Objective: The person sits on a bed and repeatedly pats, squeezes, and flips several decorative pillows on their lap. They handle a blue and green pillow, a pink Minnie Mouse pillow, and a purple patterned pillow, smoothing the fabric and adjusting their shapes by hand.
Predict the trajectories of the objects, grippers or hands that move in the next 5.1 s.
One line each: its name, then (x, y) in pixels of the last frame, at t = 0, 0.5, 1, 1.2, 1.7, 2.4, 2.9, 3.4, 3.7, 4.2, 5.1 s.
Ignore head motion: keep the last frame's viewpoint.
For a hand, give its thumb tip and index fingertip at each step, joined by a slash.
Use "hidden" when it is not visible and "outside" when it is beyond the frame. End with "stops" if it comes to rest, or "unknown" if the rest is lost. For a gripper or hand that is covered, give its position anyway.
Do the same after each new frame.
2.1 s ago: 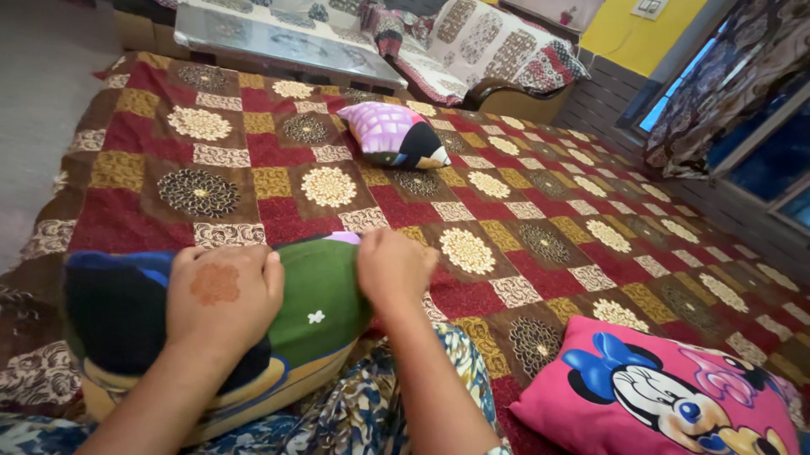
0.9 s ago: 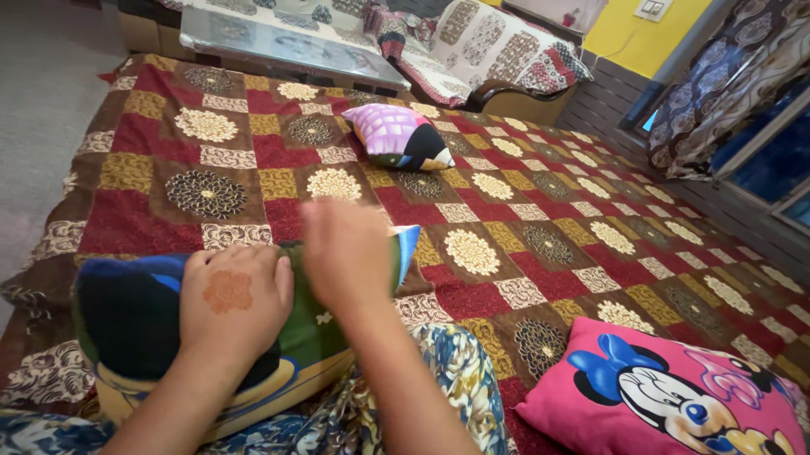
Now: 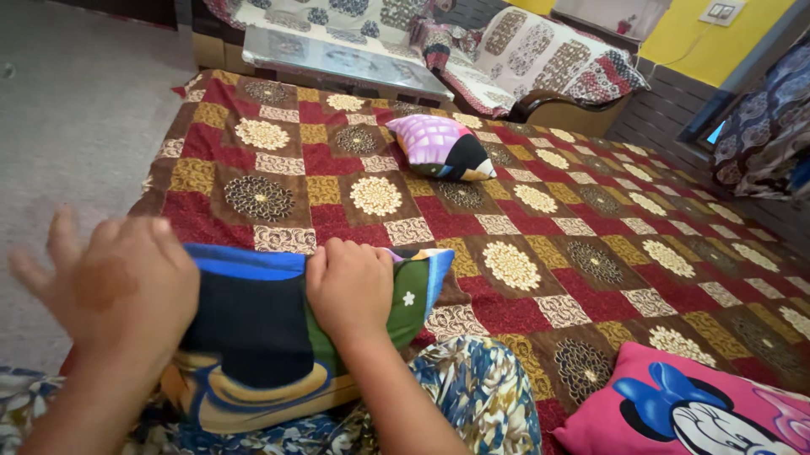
blue and green cartoon pillow: (278, 331) (295, 321) (274, 324) (293, 314) (281, 310) (289, 313) (279, 314) (307, 330) (310, 283) (245, 289) (244, 309)
left hand: (153, 219)/(141, 234) (353, 294)/(324, 246) (223, 240)/(200, 230) (264, 256)/(262, 222) (265, 272)/(260, 257) (285, 270)/(281, 246) (320, 318)/(309, 259) (191, 290)/(202, 307) (201, 221)/(216, 265) (303, 202)/(278, 210) (277, 225)/(262, 236)
right hand: (319, 247)/(328, 265) (335, 261)/(341, 266) (311, 257)/(334, 264) (305, 232)/(325, 243) (258, 305)/(270, 245) (322, 238)/(322, 215) (324, 249)/(330, 260) (373, 267)/(375, 286) (414, 214)/(403, 245) (431, 163)/(401, 165) (425, 207)/(411, 227)

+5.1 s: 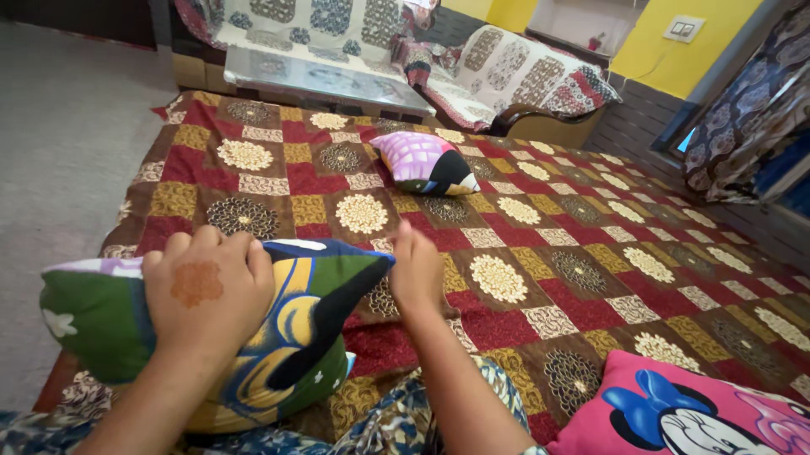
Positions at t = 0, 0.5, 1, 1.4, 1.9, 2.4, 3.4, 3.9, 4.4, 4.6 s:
blue and green cartoon pillow: (221, 329) (209, 326) (223, 326) (221, 328) (207, 326) (232, 313) (252, 297) (249, 325) (243, 332) (240, 337)
left hand: (256, 243)/(241, 254) (255, 259)/(238, 249) (272, 244)/(256, 254) (274, 256)/(264, 255) (90, 255)/(76, 246) (269, 277)/(266, 238) (294, 243)/(251, 247) (310, 260)/(302, 260) (264, 291)/(255, 293) (285, 286)/(264, 273)
right hand: (405, 222)/(393, 241) (221, 282)/(235, 226) (393, 210)/(393, 211) (288, 225)/(292, 241) (281, 218)/(286, 239) (292, 220)/(299, 241) (406, 234)/(396, 254) (418, 233)/(416, 229) (246, 278)/(246, 258) (294, 277)/(299, 253)

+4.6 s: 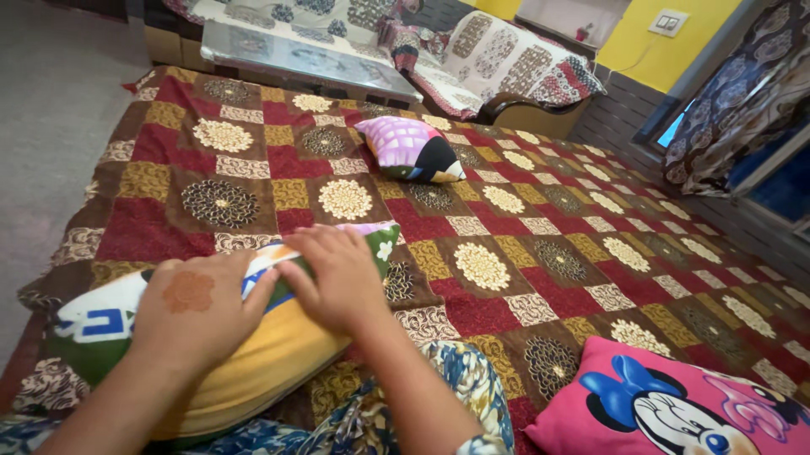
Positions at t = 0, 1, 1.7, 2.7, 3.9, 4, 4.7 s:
blue and green cartoon pillow: (228, 326) (255, 354) (203, 271) (215, 321) stops
left hand: (274, 274)/(253, 261) (321, 320)/(297, 275) (305, 257)/(270, 277) (252, 332)/(234, 281) (260, 355)/(234, 298) (258, 356)/(232, 301) (268, 365)/(265, 308)
right hand: (284, 266)/(289, 241) (330, 273)/(333, 270) (375, 265)/(365, 284) (241, 332)/(272, 280) (341, 287)/(366, 291) (296, 301)/(328, 273) (275, 310)/(279, 279)

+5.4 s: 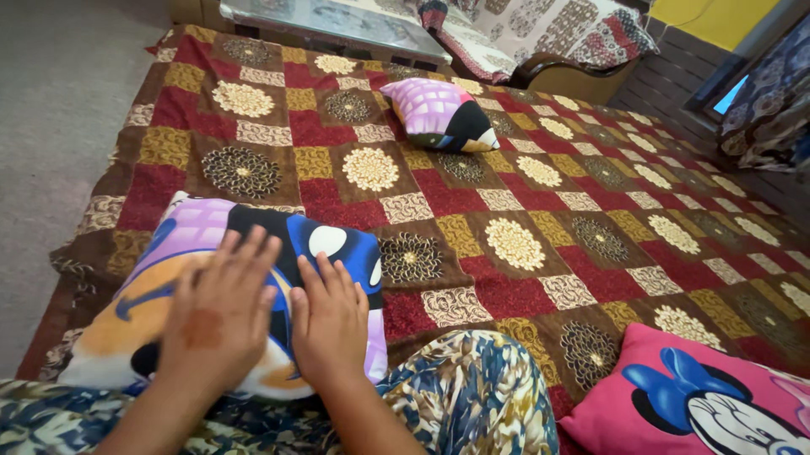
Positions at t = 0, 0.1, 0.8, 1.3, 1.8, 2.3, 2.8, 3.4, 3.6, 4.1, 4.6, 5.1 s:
blue and green cartoon pillow: (240, 301) (236, 301) (241, 299) (242, 297) (252, 303) (232, 310) (254, 294) (258, 290) (252, 286) (250, 291) (272, 276) (293, 269)
left hand: (266, 297)/(265, 245) (284, 296)/(287, 252) (289, 306)/(290, 261) (277, 292)/(266, 244) (241, 251)/(183, 217) (256, 267)/(248, 224) (278, 246)/(265, 211) (350, 279)/(353, 244) (325, 258)/(321, 216) (233, 221)/(183, 216) (264, 173)/(213, 203) (343, 201)/(315, 196)
right hand: (296, 292)/(304, 259) (291, 296)/(297, 256) (370, 262)/(398, 260) (292, 281)/(307, 245) (290, 280)/(306, 248) (281, 308)/(302, 315) (248, 287)/(280, 239) (357, 231)/(367, 235) (349, 229)/(362, 236) (353, 234)/(368, 240) (402, 257)/(390, 264) (409, 251)/(411, 237)

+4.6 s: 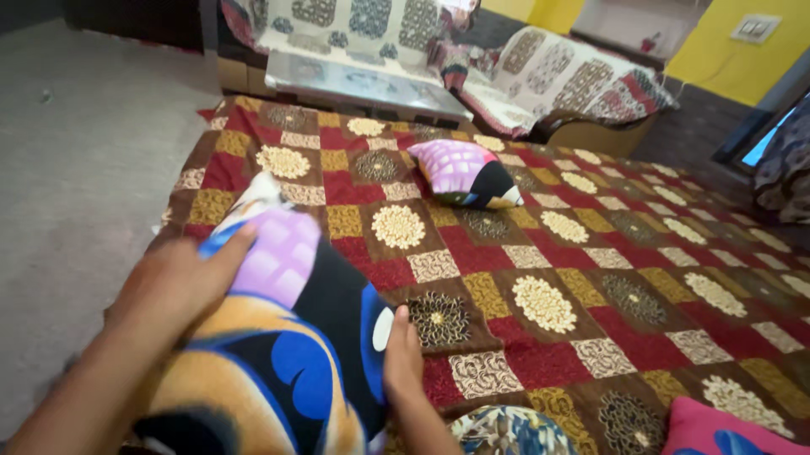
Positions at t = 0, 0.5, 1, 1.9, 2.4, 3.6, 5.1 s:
blue and green cartoon pillow: (259, 341) (279, 344) (231, 341) (214, 376) (216, 368) (137, 378) (233, 383)
left hand: (250, 232)/(195, 264) (336, 266)/(304, 258) (273, 284)/(265, 266) (351, 301)/(311, 239) (190, 280)/(154, 273) (255, 258)/(242, 214) (194, 327)/(160, 317)
right hand: (404, 311)/(391, 315) (411, 317)/(412, 295) (234, 314)/(253, 245) (301, 266)/(322, 250) (307, 264)/(325, 273) (272, 240)/(305, 259) (287, 248)/(343, 248)

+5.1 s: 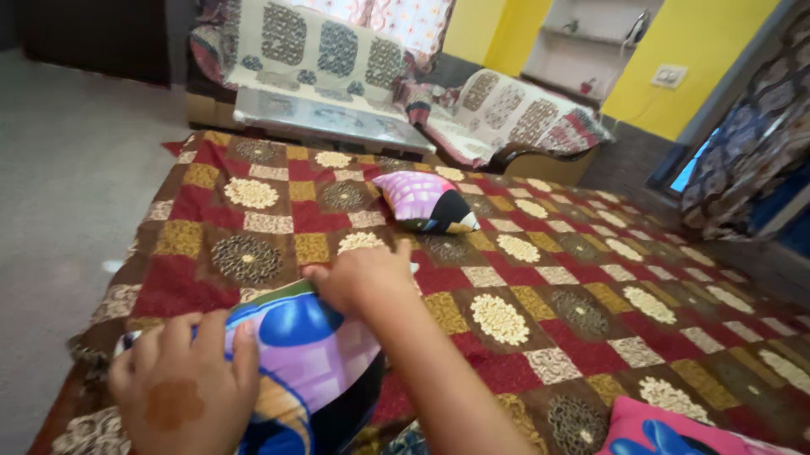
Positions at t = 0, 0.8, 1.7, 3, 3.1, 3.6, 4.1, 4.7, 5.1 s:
blue and green cartoon pillow: (266, 373) (265, 364) (267, 365) (260, 367) (255, 372) (252, 365) (253, 367) (238, 368) (228, 350)
left hand: (244, 326)/(219, 319) (222, 326)/(196, 317) (225, 331)/(199, 320) (222, 329)/(200, 316) (217, 333)/(196, 312) (298, 305)/(259, 273) (247, 275)/(240, 250) (227, 293)/(202, 290) (159, 284)/(145, 293)
right hand: (309, 272)/(349, 276) (354, 241)/(394, 249) (346, 252)/(357, 239) (311, 269)/(314, 257) (303, 278)/(319, 269) (330, 282)/(340, 281) (322, 281)/(334, 280) (300, 287)/(318, 276) (298, 277)/(334, 278)

